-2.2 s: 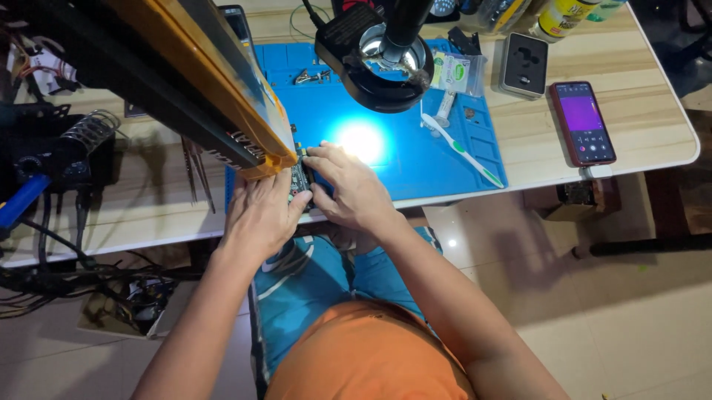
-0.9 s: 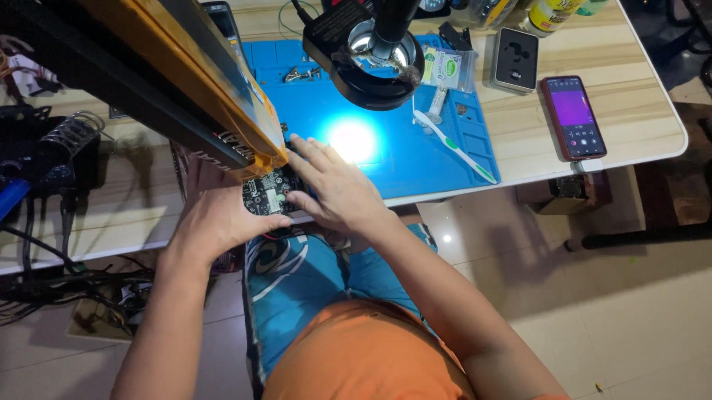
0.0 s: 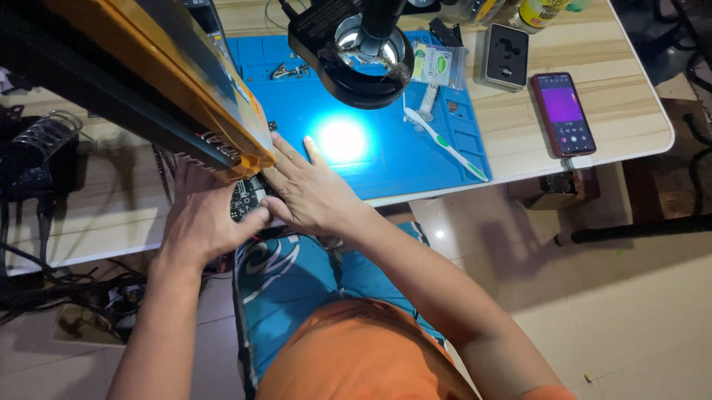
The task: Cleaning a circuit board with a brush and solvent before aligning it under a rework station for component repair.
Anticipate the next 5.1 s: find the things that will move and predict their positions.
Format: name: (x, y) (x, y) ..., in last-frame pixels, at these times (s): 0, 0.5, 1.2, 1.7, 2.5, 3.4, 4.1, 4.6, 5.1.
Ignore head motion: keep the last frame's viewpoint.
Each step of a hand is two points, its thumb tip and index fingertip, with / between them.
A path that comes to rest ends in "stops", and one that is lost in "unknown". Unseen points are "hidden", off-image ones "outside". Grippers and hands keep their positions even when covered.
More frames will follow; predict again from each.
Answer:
dark circuit board: (247, 191) (255, 190) (251, 193) (249, 196) (249, 195) (248, 195) (258, 194) (260, 190) (261, 188)
left hand: (270, 209)/(245, 156) (235, 182)/(223, 153) (252, 187)/(219, 153) (249, 192)/(215, 154) (251, 190)/(217, 153) (239, 190)/(221, 158) (244, 183)/(213, 151) (247, 183)/(215, 147) (253, 187)/(219, 150)
right hand: (261, 203)/(257, 164) (257, 202)/(272, 144) (257, 209)/(260, 154) (257, 205)/(257, 155) (253, 191)/(249, 144) (251, 191)/(247, 140) (267, 175)/(277, 132) (272, 163)/(271, 131) (275, 161)/(271, 129)

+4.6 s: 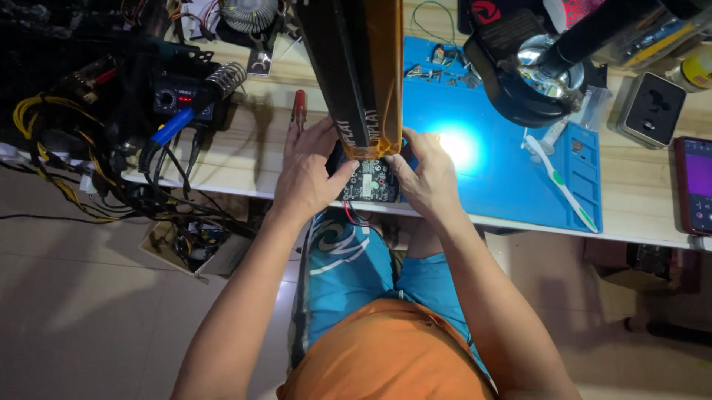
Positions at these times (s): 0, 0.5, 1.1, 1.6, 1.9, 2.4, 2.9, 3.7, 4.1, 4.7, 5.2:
dark circuit board: (369, 176) (369, 174) (361, 177) (363, 177) (366, 177) (374, 173) (376, 172) (372, 170) (375, 166) (394, 158) (387, 163)
black digital multimeter: (377, 18) (377, 18) (377, 18) (377, 18) (377, 18) (377, 18) (372, 23) hidden hidden (284, 62) (285, 87)
red and black multimeter test leads: (350, 214) (350, 214) (350, 214) (350, 214) (350, 214) (350, 214) (350, 214) (350, 214) (350, 214) (330, 180) (300, 186)
left hand: (361, 166)/(344, 127) (365, 171)/(345, 130) (359, 163)/(346, 134) (360, 162)/(348, 123) (359, 165)/(348, 138) (324, 137)/(324, 133) (329, 106)/(328, 97) (309, 89)/(304, 72) (320, 41)/(312, 15) (286, 53)/(266, 12) (278, 93)/(258, 54)
right hand: (388, 155)/(396, 125) (391, 154)/(398, 124) (367, 177)/(371, 142) (362, 177)/(366, 139) (364, 174)/(371, 147) (394, 144)/(399, 135) (395, 146)/(400, 130) (392, 150)/(395, 120) (394, 146)/(401, 117) (422, 122)/(421, 111) (409, 126)/(408, 119)

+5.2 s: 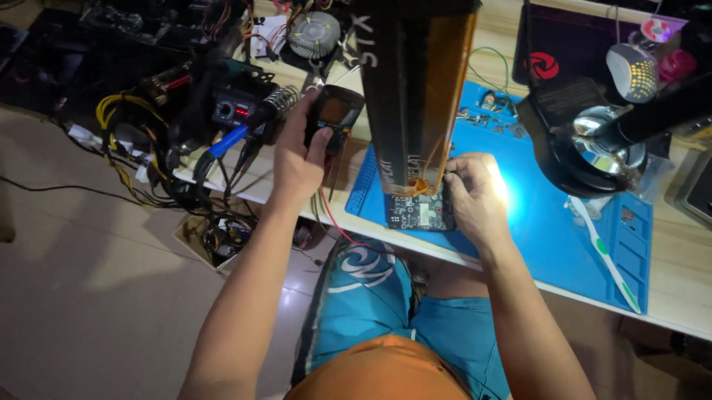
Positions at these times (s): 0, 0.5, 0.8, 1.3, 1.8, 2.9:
red and black multimeter test leads: (330, 216) (342, 217) (335, 217) (340, 218) (343, 224) (344, 238)
left hand: (325, 127)/(313, 90) (330, 125)/(310, 95) (325, 132)/(306, 97) (331, 131)/(313, 101) (325, 183)/(302, 158) (388, 254)/(391, 265)
right hand: (449, 173)/(449, 166) (445, 173)/(447, 170) (441, 172)/(444, 171) (438, 176)/(442, 171) (443, 176)/(447, 172) (389, 284)/(394, 283)

